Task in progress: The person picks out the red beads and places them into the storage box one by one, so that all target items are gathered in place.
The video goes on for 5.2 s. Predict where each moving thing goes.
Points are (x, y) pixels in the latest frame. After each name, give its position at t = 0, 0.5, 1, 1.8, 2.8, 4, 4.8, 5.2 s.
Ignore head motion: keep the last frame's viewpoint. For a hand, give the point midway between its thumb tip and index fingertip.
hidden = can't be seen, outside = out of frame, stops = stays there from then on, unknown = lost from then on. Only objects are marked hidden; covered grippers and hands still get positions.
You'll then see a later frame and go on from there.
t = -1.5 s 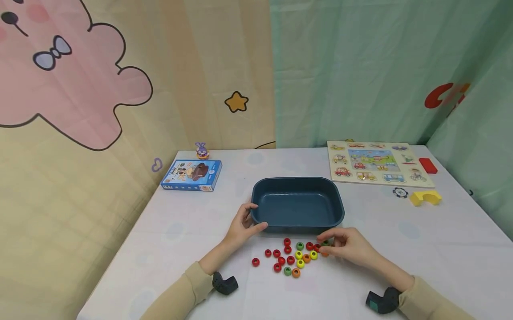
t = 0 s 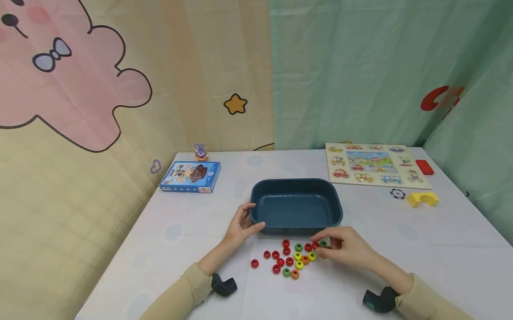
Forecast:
red bead: (315, 245) (281, 191) (264, 196) (265, 201) stops
red bead: (308, 247) (308, 247) (308, 247) (308, 247) (308, 247) (308, 246) (291, 196) (272, 188)
right hand: (314, 247) (280, 193) (261, 197) (262, 198) (310, 248) (306, 250) (290, 200) (270, 187)

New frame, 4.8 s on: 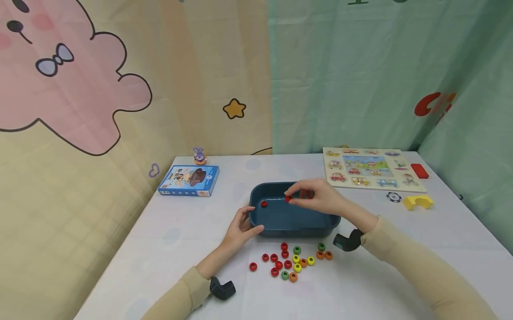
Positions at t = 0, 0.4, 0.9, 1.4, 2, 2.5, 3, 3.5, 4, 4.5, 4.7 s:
red bead: (289, 198) (271, 190) (271, 200) stops
red bead: (288, 264) (288, 264) (288, 264) (288, 264) (288, 264) (288, 264) (288, 264) (287, 263) (292, 239) (283, 183) (281, 190)
right hand: (288, 202) (269, 189) (268, 201) (270, 202) (282, 188) (298, 244) (286, 266) (283, 267) (290, 241) (282, 182) (278, 189)

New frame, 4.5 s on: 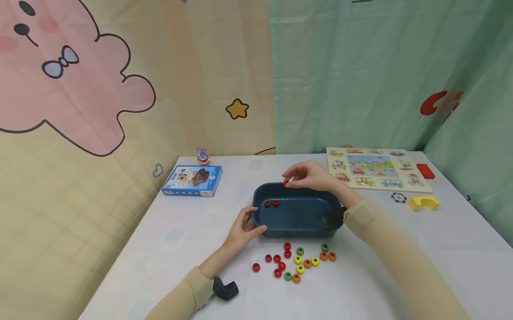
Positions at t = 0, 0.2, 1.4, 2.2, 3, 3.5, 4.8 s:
red bead: (286, 183) (284, 190) (281, 202) stops
red bead: (288, 254) (288, 254) (288, 254) (288, 254) (287, 253) (287, 253) (284, 196)
right hand: (285, 183) (281, 189) (277, 201) (289, 234) (283, 256) (284, 258) (281, 196)

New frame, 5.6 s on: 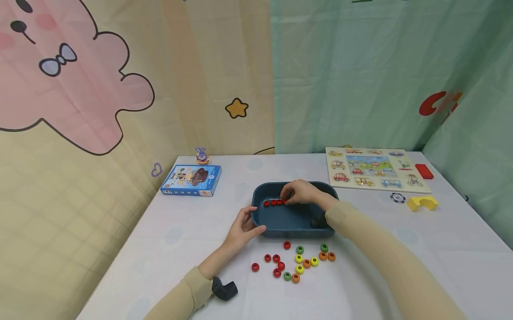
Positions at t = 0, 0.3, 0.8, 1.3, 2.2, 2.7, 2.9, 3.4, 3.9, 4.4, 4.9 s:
red bead: (287, 245) (287, 245) (287, 245) (287, 245) (286, 247) (287, 251) (287, 250) (290, 219) (290, 194) (291, 200) (290, 201)
right hand: (282, 202) (281, 199) (282, 193) (287, 240) (284, 251) (283, 252) (284, 252) (288, 223) (288, 194) (288, 201) (288, 200)

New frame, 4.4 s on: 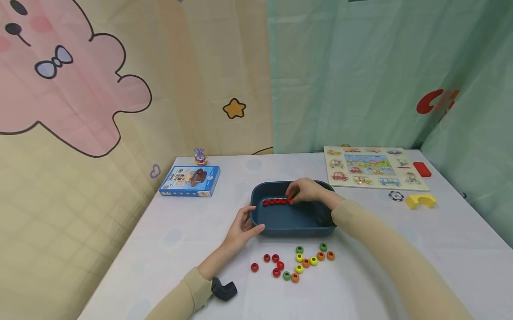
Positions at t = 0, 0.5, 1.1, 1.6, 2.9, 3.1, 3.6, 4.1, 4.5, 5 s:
red bead: (275, 258) (275, 258) (275, 258) (275, 258) (275, 258) (275, 257) (270, 194) (265, 196) (264, 207) (264, 208)
right hand: (287, 201) (287, 200) (280, 200) (274, 255) (272, 262) (271, 260) (268, 195) (262, 196) (261, 207) (261, 209)

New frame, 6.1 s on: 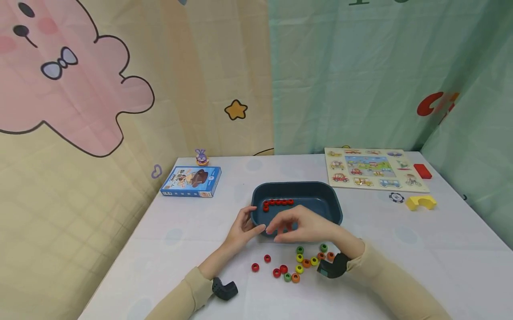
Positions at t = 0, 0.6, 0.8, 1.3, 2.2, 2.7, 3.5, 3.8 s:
red bead: (267, 259) (267, 259) (267, 259) (267, 256) (273, 192) (270, 200) (271, 207) (272, 208)
right hand: (271, 238) (263, 258) (264, 258) (264, 260) (271, 195) (268, 200) (268, 206) (271, 192)

